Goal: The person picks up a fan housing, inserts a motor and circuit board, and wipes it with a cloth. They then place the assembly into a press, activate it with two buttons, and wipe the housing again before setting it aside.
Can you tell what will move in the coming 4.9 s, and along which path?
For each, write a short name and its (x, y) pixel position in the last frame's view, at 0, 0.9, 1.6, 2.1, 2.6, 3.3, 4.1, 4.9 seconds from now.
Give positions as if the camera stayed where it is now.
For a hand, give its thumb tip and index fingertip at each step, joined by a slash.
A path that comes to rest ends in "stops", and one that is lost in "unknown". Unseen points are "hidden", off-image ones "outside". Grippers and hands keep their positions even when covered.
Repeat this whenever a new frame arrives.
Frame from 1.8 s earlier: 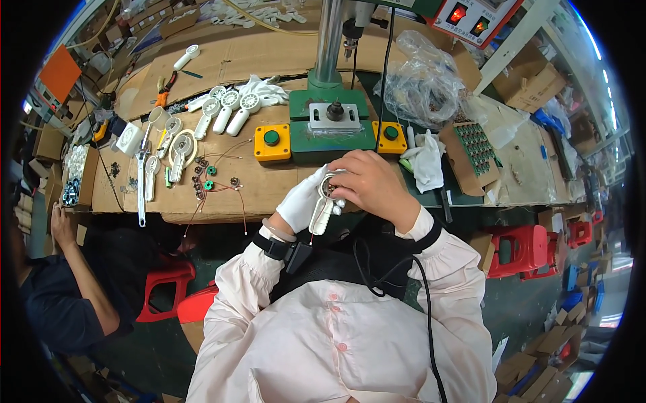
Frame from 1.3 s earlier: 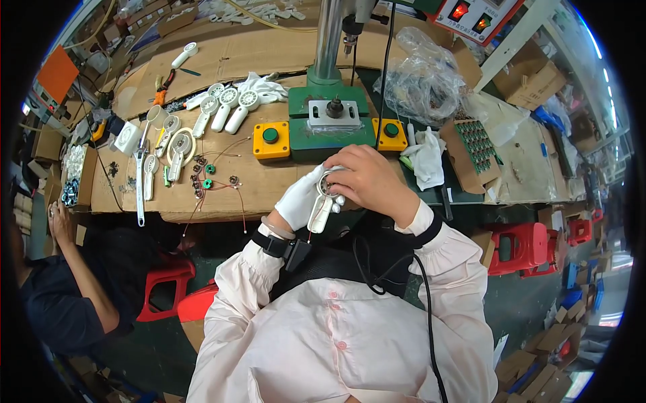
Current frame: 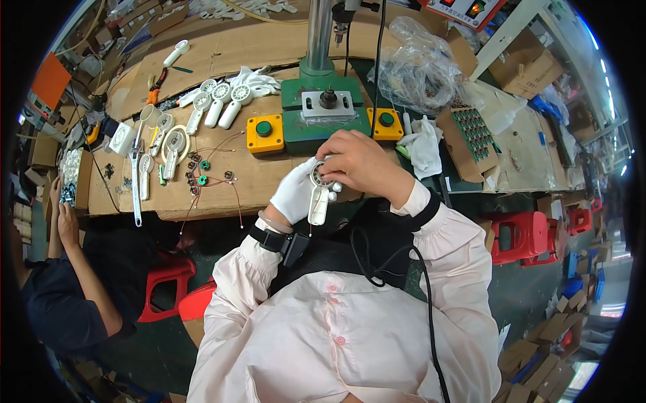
left hand: (310, 160)/(328, 161) (308, 159)/(327, 153) (316, 165)/(322, 149) (317, 166)/(320, 148) (319, 168)/(321, 148) (319, 168)/(321, 149) (317, 163)/(326, 151) (303, 151)/(332, 153)
right hand: (328, 181)/(327, 173) (332, 178)/(330, 172) (327, 214)/(336, 203) (333, 213)/(339, 208) (335, 214)/(332, 203) (340, 218)/(335, 207) (347, 209)/(345, 203) (329, 183)/(323, 173)

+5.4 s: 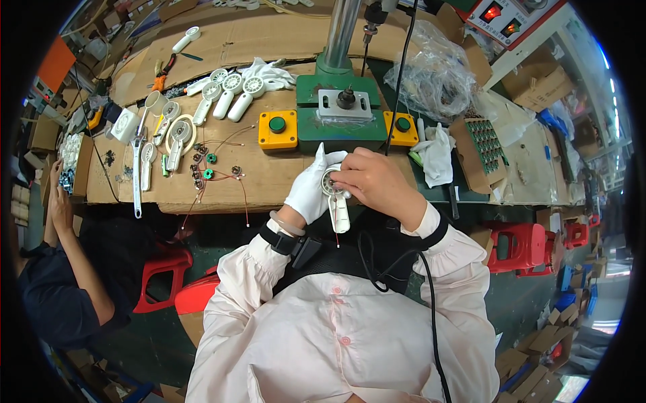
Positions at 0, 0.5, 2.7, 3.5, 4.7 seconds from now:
white cloth: (437, 158) (437, 158) (437, 158) (437, 158) (344, 203)
left hand: (316, 151)/(343, 156) (317, 150)/(344, 156) (320, 153)/(344, 155) (315, 148)/(344, 155) (325, 164)/(332, 150)
right hand: (338, 188)/(335, 178) (339, 189)/(336, 181) (338, 190)/(336, 181) (451, 157)/(455, 156) (337, 204)/(347, 177)

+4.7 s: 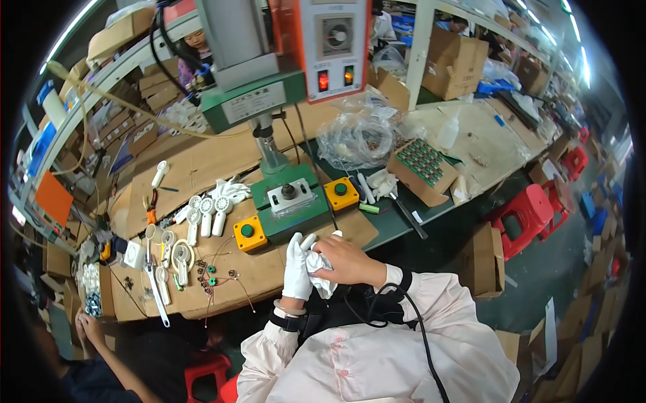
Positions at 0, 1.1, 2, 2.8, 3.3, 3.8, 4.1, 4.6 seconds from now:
white plastic fan housing: (317, 268) (320, 262) (314, 258) stops
white cloth: (322, 270) (318, 258) (317, 252) (375, 192) (371, 195) (364, 210) (344, 219) (344, 219)
left hand: (295, 246)/(300, 232) (326, 257)/(318, 246) (310, 245)/(316, 229) (287, 246)/(306, 232) (292, 247)/(305, 232) (287, 245)/(303, 230) stops
right hand: (316, 273)/(316, 250) (331, 260)/(320, 243) (336, 245)/(327, 230) (396, 186)/(396, 176) (390, 189)/(390, 180) (386, 196)/(386, 181) (339, 279)/(320, 276) (332, 284)/(318, 279)

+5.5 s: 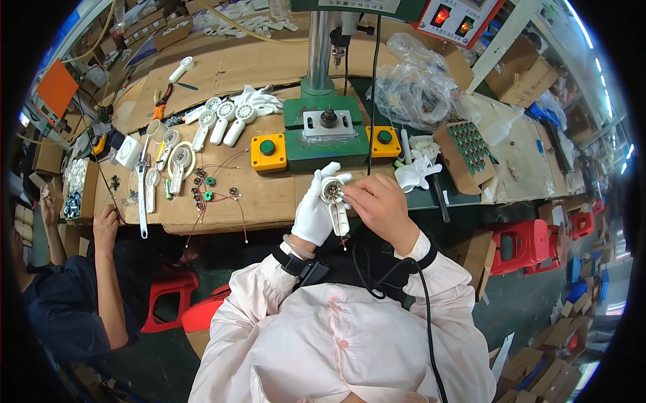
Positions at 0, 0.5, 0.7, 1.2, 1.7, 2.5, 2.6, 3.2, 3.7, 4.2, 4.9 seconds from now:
white plastic fan housing: (336, 203) (335, 202) (335, 202) (323, 194) (339, 154) (334, 114) (332, 116) stops
small motor with red wire: (333, 189) (332, 188) (332, 188) (319, 180) (336, 141) (331, 102) stops
left hand: (313, 173)/(336, 165) (314, 173)/(340, 169) (315, 174)/(340, 169) (298, 167)/(328, 161) (298, 158)/(330, 152) (300, 167)/(325, 167) (300, 167)/(325, 168) (301, 166)/(326, 168) (301, 167)/(324, 171) (297, 169)/(319, 172) (305, 169)/(327, 172)
right hand: (352, 199)/(347, 191) (346, 193)/(342, 185) (344, 194)/(340, 187) (351, 204)/(353, 199) (351, 172)/(353, 172) (345, 126)/(349, 138) (343, 128)/(349, 140) (360, 131)/(360, 133) (423, 103)/(422, 104) (415, 106)/(415, 109) (391, 106)/(386, 103)

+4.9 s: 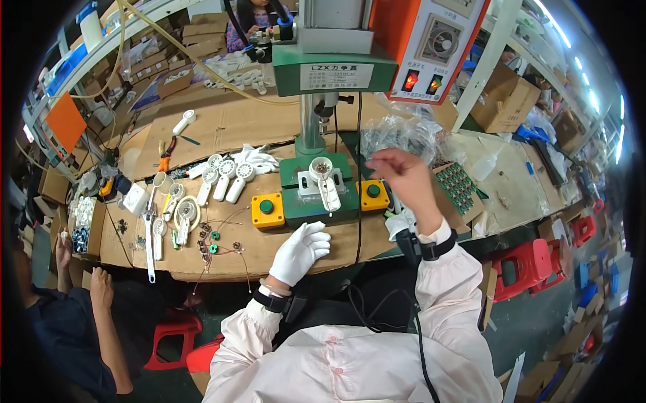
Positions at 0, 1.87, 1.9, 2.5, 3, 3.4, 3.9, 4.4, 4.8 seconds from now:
left hand: (302, 225)/(323, 226) (311, 215)/(315, 197) (312, 214)/(316, 197) (309, 215)/(316, 202) (279, 217)/(265, 203) (281, 216)/(266, 204) (308, 229)/(295, 211) (309, 232)/(309, 221) (311, 234)/(313, 224)
right hand: (377, 162)/(373, 160) (344, 206)/(340, 194) (343, 206)/(340, 194) (349, 204)/(346, 193) (378, 203)/(380, 188) (373, 200)/(376, 188) (357, 220)/(361, 203) (341, 217)/(339, 203) (342, 212)/(334, 201)

